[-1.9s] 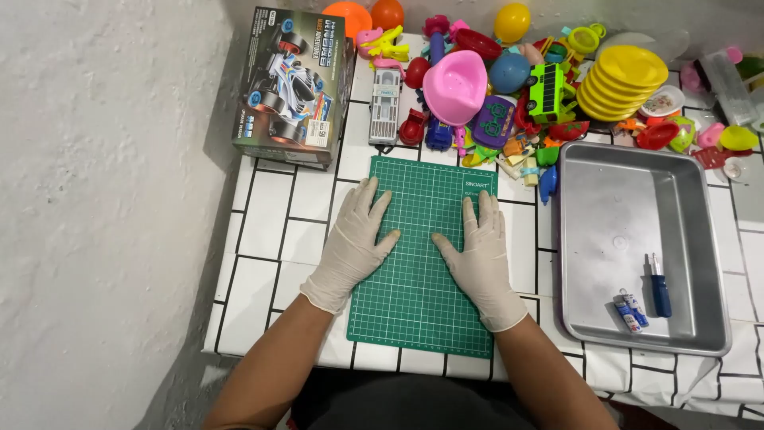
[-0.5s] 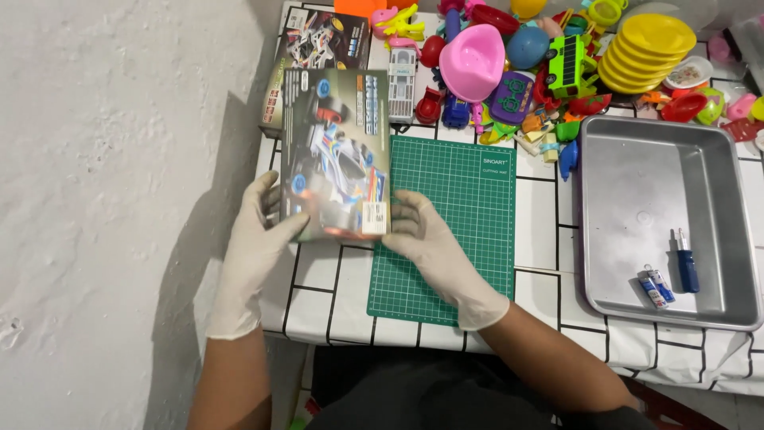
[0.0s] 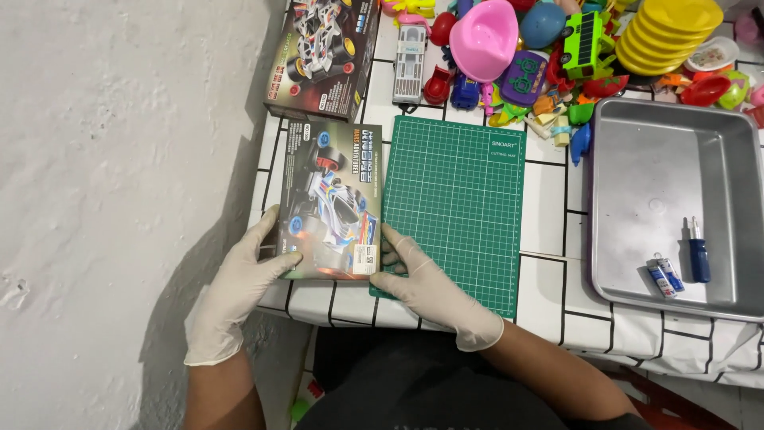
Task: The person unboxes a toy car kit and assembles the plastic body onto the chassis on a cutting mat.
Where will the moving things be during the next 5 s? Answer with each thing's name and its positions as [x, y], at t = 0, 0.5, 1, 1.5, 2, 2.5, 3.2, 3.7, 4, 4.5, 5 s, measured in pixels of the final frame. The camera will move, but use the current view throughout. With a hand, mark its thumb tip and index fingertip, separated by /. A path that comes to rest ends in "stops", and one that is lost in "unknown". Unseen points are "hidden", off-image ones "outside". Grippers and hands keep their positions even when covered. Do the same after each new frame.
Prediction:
printed toy car box lid: [331, 199] [335, 203] [336, 201] [325, 186] [279, 169] [296, 186] [302, 184] [305, 186] [303, 192] [304, 194] hidden
grey cardboard box base: hidden hidden hidden [373, 208] [394, 196] [707, 178] [684, 132] [755, 132] [607, 155] [383, 190] [332, 193]
black toy car chassis: hidden hidden hidden hidden [386, 178] [679, 166] [598, 173] stops
red plastic car body: hidden hidden hidden hidden [360, 209] [635, 195] [614, 180] stops
left hand: [298, 257]/[268, 206] [323, 303]/[298, 211] [318, 286]/[303, 207] [318, 289]/[283, 206] [317, 278]/[285, 239] [303, 269]/[253, 237] [302, 264]/[223, 257] [283, 262]/[226, 257] [281, 266]/[222, 250] [299, 291]/[253, 256] [310, 272]/[267, 235]
right hand: [366, 284]/[378, 227] [364, 263]/[383, 232] [362, 267]/[377, 230] [375, 258]/[385, 223] [453, 238]/[451, 201] outside [693, 209]/[707, 191] [734, 212]/[748, 188] unknown

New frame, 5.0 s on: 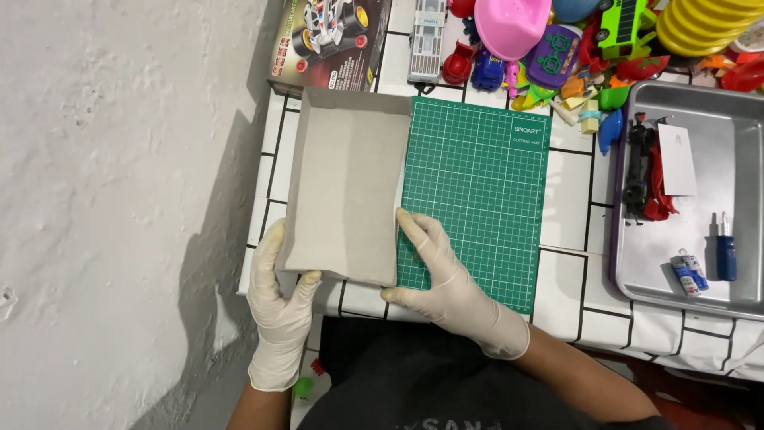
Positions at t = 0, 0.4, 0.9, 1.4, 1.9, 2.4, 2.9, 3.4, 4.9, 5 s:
black toy car chassis: [637, 170] [637, 170] [637, 170] [637, 170] [637, 170] [640, 168] [670, 171] [710, 178] [476, 160] [476, 158]
left hand: [323, 268]/[278, 228] [317, 259]/[283, 221] [305, 247]/[273, 215] [299, 243]/[283, 216] [377, 239]/[373, 213] [393, 240]/[397, 215] [399, 240]/[393, 207] [423, 231]/[423, 201] [470, 182]/[460, 153] [470, 180]/[460, 152]
right hand: [382, 299]/[400, 211] [383, 272]/[397, 202] [375, 273]/[389, 209] [372, 275]/[376, 223] [587, 217]/[634, 186] [625, 204]/[648, 183] [692, 208]/[699, 201] [698, 222]/[716, 212] [495, 197]/[504, 177] [496, 197]/[506, 177]

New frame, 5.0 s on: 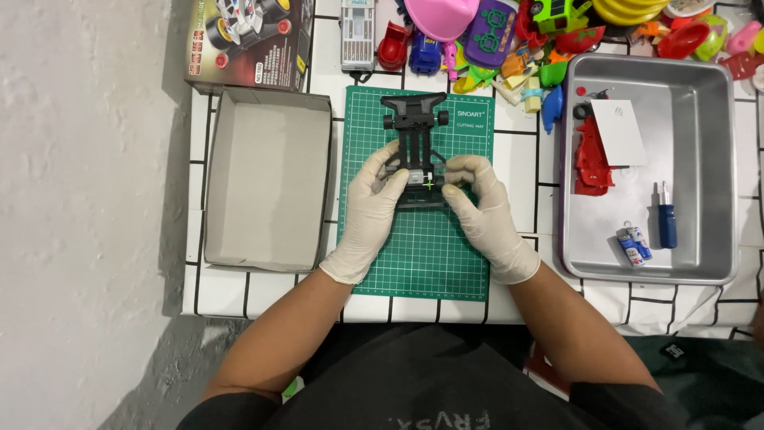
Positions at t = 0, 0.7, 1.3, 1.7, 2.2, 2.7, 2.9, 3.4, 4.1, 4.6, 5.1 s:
black toy car chassis: [415, 148] [419, 149] [419, 148] [419, 148] [421, 150] [425, 153] [425, 153] [424, 154] [443, 170] [446, 177] [433, 193]
left hand: [412, 171]/[401, 142] [415, 171]/[404, 141] [413, 171]/[404, 143] [414, 171]/[404, 143] [413, 171]/[404, 143] [415, 174]/[405, 146] [414, 173]/[404, 145] [414, 174]/[404, 145] [432, 188]/[425, 158] [422, 182]/[431, 164] [410, 197]/[419, 182]
right hand: [441, 187]/[450, 164] [443, 188]/[453, 162] [437, 196]/[451, 168] [440, 191]/[450, 172] [442, 191]/[454, 169] [441, 191]/[452, 174] [439, 193]/[453, 175] [441, 192]/[452, 177] [472, 165]/[487, 139] [472, 164]/[480, 151] [460, 168]/[461, 168]

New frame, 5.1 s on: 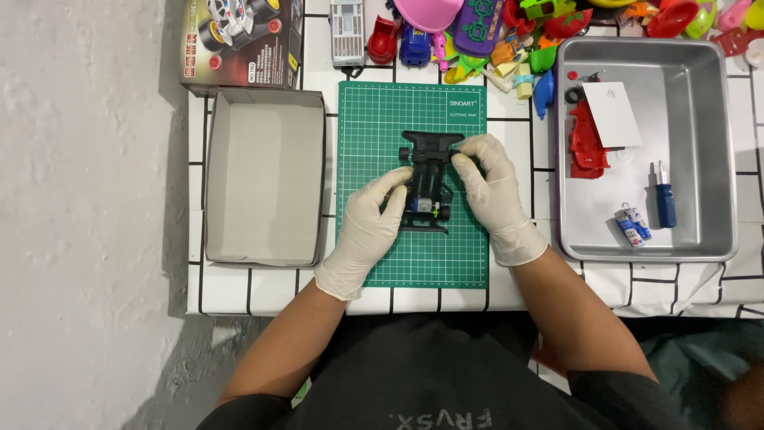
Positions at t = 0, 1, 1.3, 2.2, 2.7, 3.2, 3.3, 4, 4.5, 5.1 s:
black toy car chassis: [427, 180] [419, 190] [420, 190] [421, 185] [420, 186] [416, 182] [416, 179] [413, 187] stops
small black tire: hidden hidden hidden [611, 104] [543, 120] [451, 154] [450, 152] [439, 162] [434, 166] [430, 170]
left hand: [404, 185]/[413, 171] [390, 163]/[401, 148] [392, 165]/[403, 152] [405, 168]/[399, 138] [413, 174]/[394, 131] [410, 174]/[390, 126] [409, 173]/[389, 125] [398, 162]/[388, 132] [403, 164]/[393, 141] [404, 166]/[394, 146]
right hand: [453, 156]/[454, 155] [576, 136]/[572, 107] [584, 147]/[601, 121] [616, 109]/[614, 95] [542, 132]/[546, 106] [448, 171]/[449, 146] [448, 168]/[450, 145] [436, 174]/[442, 150] [435, 176]/[439, 156] [431, 176]/[433, 159]

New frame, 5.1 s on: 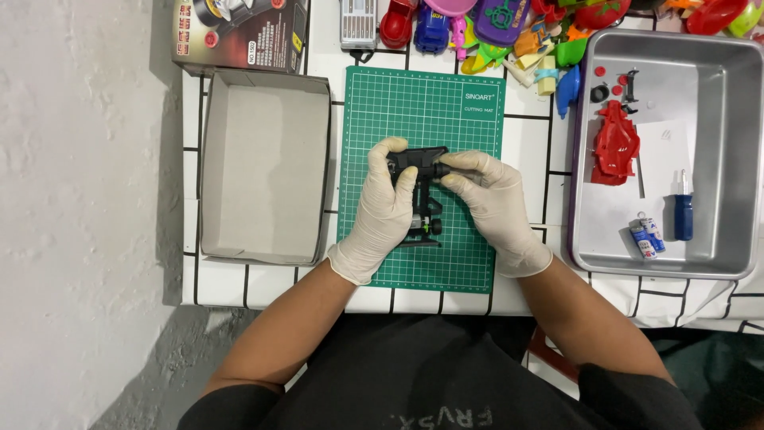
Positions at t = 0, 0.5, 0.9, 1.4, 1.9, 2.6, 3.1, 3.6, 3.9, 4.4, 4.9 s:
black toy car chassis: [421, 196] [423, 198] [422, 201] [432, 181] [435, 171] [436, 173] [431, 181] [429, 188] [430, 193] [437, 185] [435, 186]
small black tire: [441, 171] [441, 173] [439, 175] [459, 153] [467, 149] [468, 152] hidden hidden hidden hidden hidden
small black tire: [599, 93] [599, 93] [599, 93] [599, 93] [599, 93] [600, 91] [439, 168] [428, 166] [427, 168] [428, 171] [401, 155]
left hand: [414, 168]/[404, 145] [414, 170]/[404, 148] [415, 173]/[405, 151] [422, 175]/[385, 118] [432, 179]/[431, 142] [426, 179]/[426, 140] [421, 177]/[408, 129] [420, 173]/[409, 143] [427, 174]/[422, 149] [432, 178]/[426, 158] [400, 155]/[395, 137]
right hand: [441, 178]/[445, 159] [440, 180]/[443, 160] [436, 181]/[440, 162] [458, 158]/[467, 142] [501, 147]/[505, 130] [605, 92]/[602, 76] [442, 173]/[438, 151] [431, 166]/[432, 158] [432, 168]/[433, 153] [440, 161]/[444, 134] [448, 158]/[445, 153]

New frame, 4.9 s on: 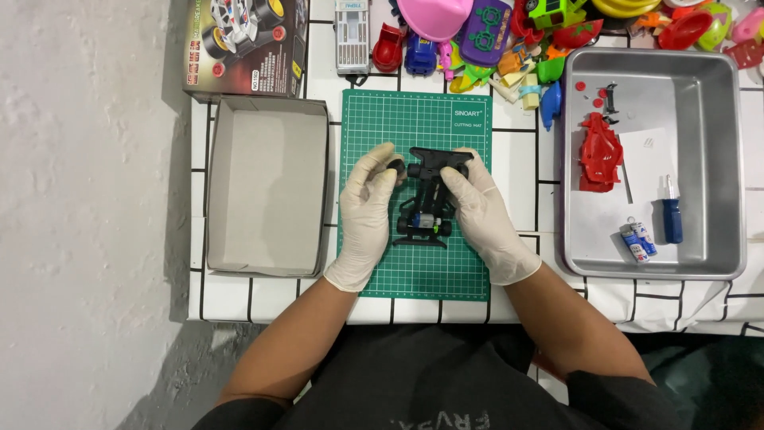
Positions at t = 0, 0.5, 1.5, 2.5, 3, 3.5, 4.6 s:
black toy car chassis: [430, 196] [430, 196] [433, 203] [418, 196] [415, 199] [414, 202] [422, 197]
small black tire: [396, 168] [406, 170] [412, 178] [398, 166] hidden hidden hidden
left hand: [396, 168]/[390, 151] [409, 173]/[406, 169] [417, 186]/[412, 165] [404, 175]/[391, 158] [398, 175]/[402, 155] [402, 180]/[406, 159] [407, 178]/[405, 152]
right hand: [441, 169]/[439, 165] [443, 169]/[439, 167] [437, 174]/[434, 174] [435, 178]/[442, 143] [428, 184]/[423, 156] [426, 182]/[421, 164] [582, 174]/[592, 164]

